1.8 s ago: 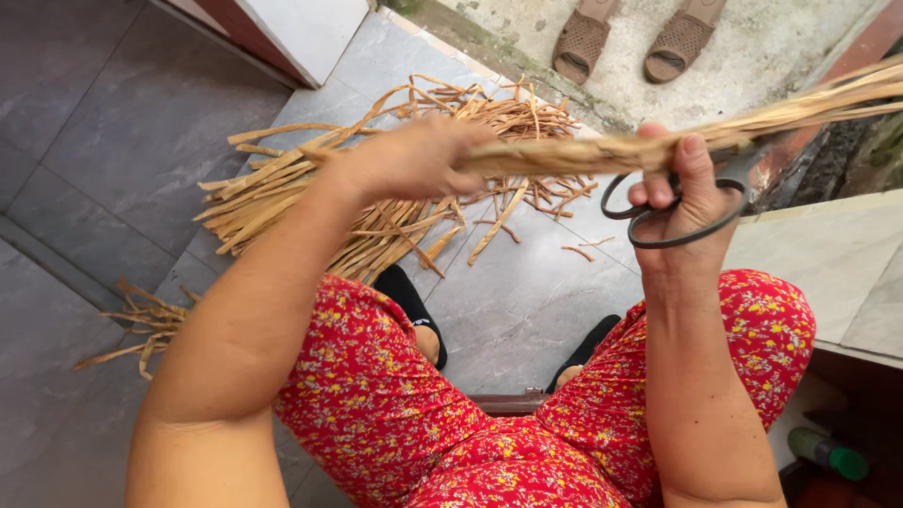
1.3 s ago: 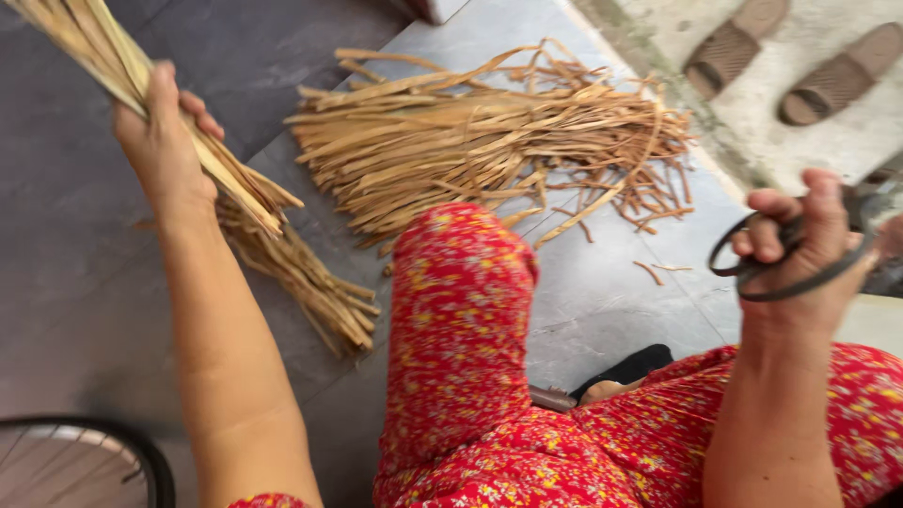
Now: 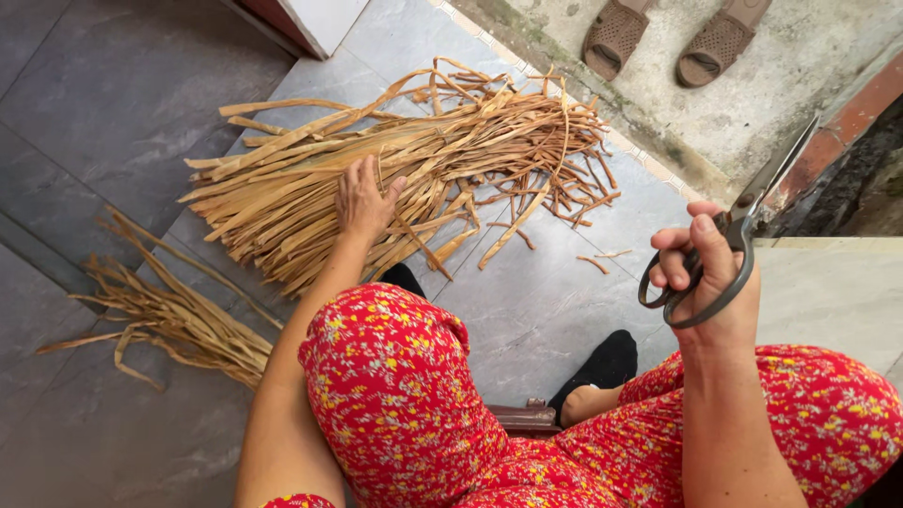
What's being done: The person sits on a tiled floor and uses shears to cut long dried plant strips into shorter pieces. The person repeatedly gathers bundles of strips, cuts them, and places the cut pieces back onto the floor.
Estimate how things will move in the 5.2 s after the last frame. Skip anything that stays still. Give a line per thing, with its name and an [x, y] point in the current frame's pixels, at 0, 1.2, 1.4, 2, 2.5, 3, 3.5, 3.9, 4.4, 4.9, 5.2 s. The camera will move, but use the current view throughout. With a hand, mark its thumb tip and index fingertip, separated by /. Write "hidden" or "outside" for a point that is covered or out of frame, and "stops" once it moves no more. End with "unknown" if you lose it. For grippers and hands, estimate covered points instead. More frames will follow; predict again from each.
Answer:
black-handled metal shears: [734, 230] [707, 221] [706, 215] [740, 216] [744, 225] [669, 235] [660, 216] [688, 234] [687, 228] [638, 246] [600, 241]
bundle of dried plant strips: hidden [317, 182] [297, 198] [223, 173] [262, 101] [558, 93] [674, 141] [636, 139] [615, 160] [536, 166] [556, 136]
left hand: [399, 179]/[366, 158] [345, 184]/[333, 168] [337, 197]/[323, 174] [254, 193]/[247, 173] [309, 118]/[306, 90] [620, 1]/outside [684, 184]/[677, 162] [615, 222]/[610, 191] [611, 198]/[608, 187] [567, 76]/[564, 82] [571, 62]/[562, 60]
right hand: [704, 220]/[698, 208] [675, 219]/[675, 206] [676, 214]/[675, 200] [710, 215]/[704, 197] [712, 224]/[706, 205] [622, 248]/[643, 218] [628, 217]/[647, 206] [657, 220]/[680, 204] [654, 222]/[684, 194] [597, 262]/[618, 236] [561, 269]/[594, 241]

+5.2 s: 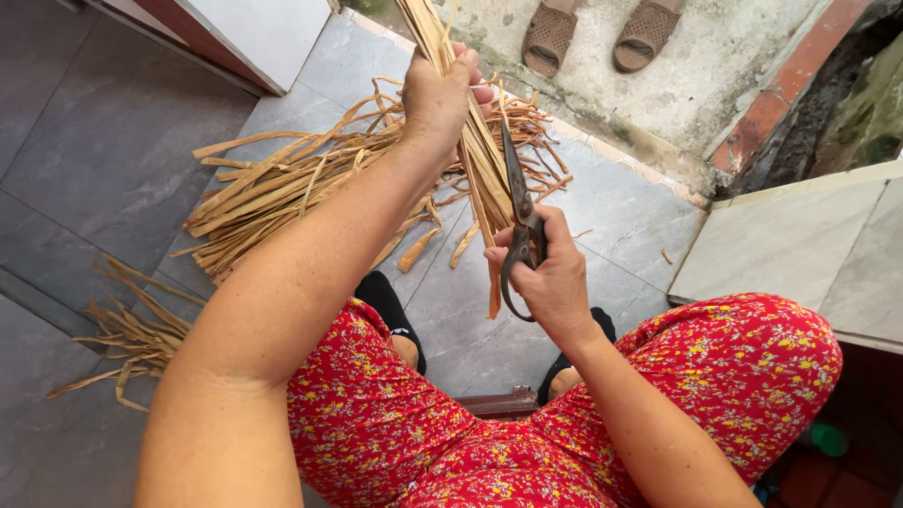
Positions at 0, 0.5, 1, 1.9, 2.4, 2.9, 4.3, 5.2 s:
black-handled metal shears: [522, 219] [542, 237] [555, 225] [484, 284] [560, 230] [551, 239] [539, 253] [562, 243]
bundle of dried plant strips: [466, 127] [440, 139] [477, 156] [441, 144] [433, 127] [451, 133] [468, 150] [470, 149]
left hand: [470, 56]/[464, 56] [430, 14]/[428, 28] [476, 56]/[477, 71] [448, 31]/[473, 55] [451, 127]/[466, 154] [473, 153]/[490, 169] [482, 183]/[492, 196] [470, 171]/[486, 199]
right hand: [490, 252]/[517, 220] [513, 264]/[527, 236] [510, 253]/[541, 200] [462, 300]/[476, 279] [527, 258]/[552, 200] [519, 267]/[544, 215] [504, 280]/[532, 236] [523, 263]/[543, 230]

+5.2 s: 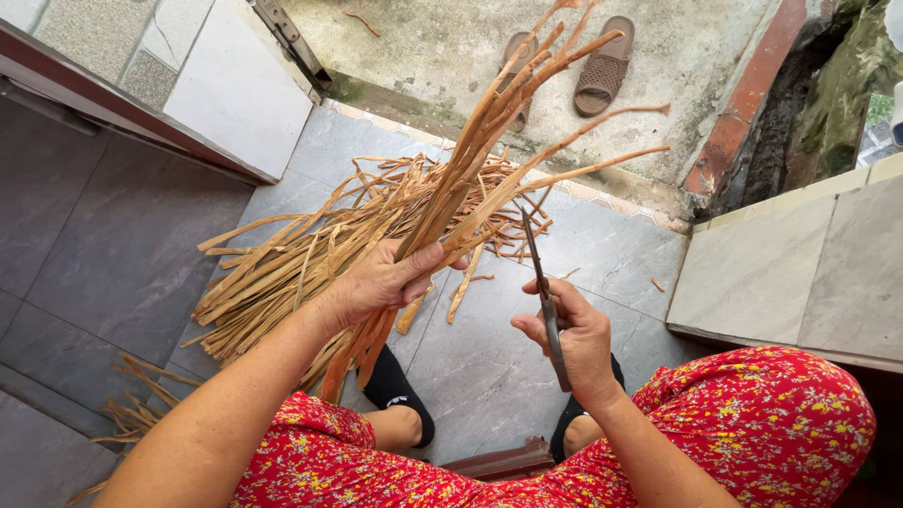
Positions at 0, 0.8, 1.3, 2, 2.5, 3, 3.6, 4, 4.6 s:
bundle of dried plant strips: [440, 226] [472, 250] [467, 246] [442, 240] [463, 253] [464, 253] [473, 262] [465, 256] [453, 255]
left hand: [441, 249]/[464, 269] [443, 254]/[474, 293] [445, 257]/[468, 288] [440, 251]/[432, 276] [452, 270]/[449, 273] [454, 272]/[447, 276] [458, 284]/[443, 282] [448, 267]/[438, 283] [434, 266]/[427, 291]

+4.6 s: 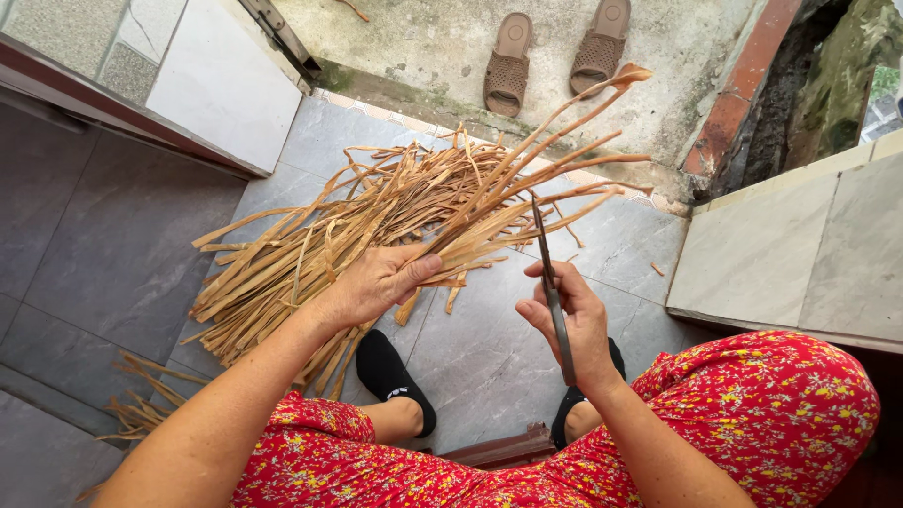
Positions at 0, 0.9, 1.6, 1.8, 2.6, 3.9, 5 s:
black-handled metal shears: [550, 286] [549, 276] [545, 273] [541, 275] [559, 279] [533, 299] [547, 287]
bundle of dried plant strips: [451, 247] [449, 260] [450, 260] [449, 262] [433, 263] [376, 245] [390, 242]
left hand: [433, 258]/[427, 283] [430, 269]/[410, 302] [430, 272]/[411, 297] [431, 274]/[413, 296] [411, 272]/[395, 304] [377, 284]/[407, 265] [410, 279]/[420, 261]
right hand: [518, 304]/[530, 274] [517, 303]/[539, 261] [515, 302]/[542, 260] [514, 304]/[539, 262] [528, 297]/[539, 260] [502, 312]/[513, 284] [519, 298]/[524, 284]

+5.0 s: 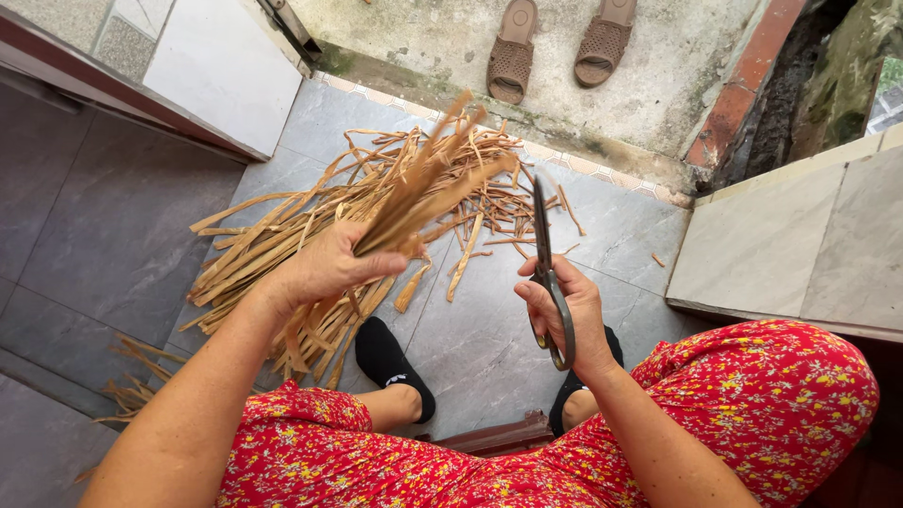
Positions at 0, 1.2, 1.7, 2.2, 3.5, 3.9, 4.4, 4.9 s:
black-handled metal shears: [546, 275] [717, 232] [703, 212] [691, 202] [701, 226] [700, 233] [683, 231] [645, 221]
bundle of dried plant strips: [388, 226] [595, 244] [142, 333] [200, 420] hidden hidden hidden hidden
single long dried plant strip: hidden hidden [291, 365] [291, 365] [291, 365] [291, 365] [195, 397] [59, 340]
left hand: [408, 264]/[418, 246] [525, 313]/[538, 261] [144, 264]/[149, 270] [281, 456]/[261, 465] [279, 391]/[241, 399] [312, 299]/[279, 280] [240, 413]/[227, 416] [134, 352]/[141, 332]
right hand: [518, 286]/[523, 272] [704, 191]/[682, 199] [721, 172]/[707, 175] [720, 171]/[718, 184] [700, 194]/[709, 200] [704, 195]/[708, 199] [682, 197]/[686, 194] [613, 218]/[619, 193]

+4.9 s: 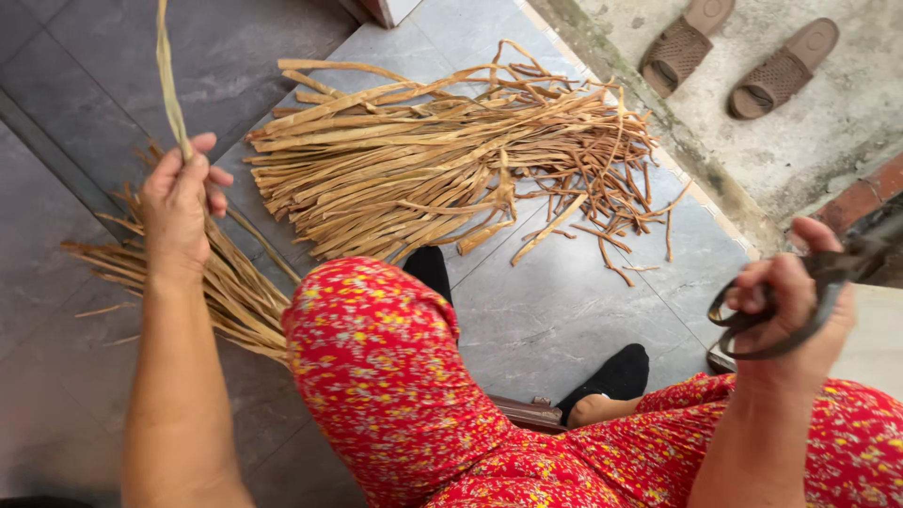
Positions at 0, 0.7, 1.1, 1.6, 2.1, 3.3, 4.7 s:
black-handled metal shears: [811, 279] [766, 281] [830, 297] [821, 294] [890, 316] [801, 302] [787, 300]
single long dried plant strip: [172, 99] outside [870, 256] [742, 239] [804, 274] hidden hidden
left hand: [203, 153]/[214, 136] [600, 199]/[630, 193] [539, 224]/[556, 234] [564, 226]/[582, 229] [564, 232]/[566, 228] [291, 326]/[254, 325] [377, 194]/[375, 176]
right hand: [780, 261]/[794, 240] [743, 286]/[742, 249] [802, 292]/[805, 261] [776, 292]/[796, 265] [853, 288]/[883, 278] [815, 284]/[821, 267] [762, 288]/[774, 267]

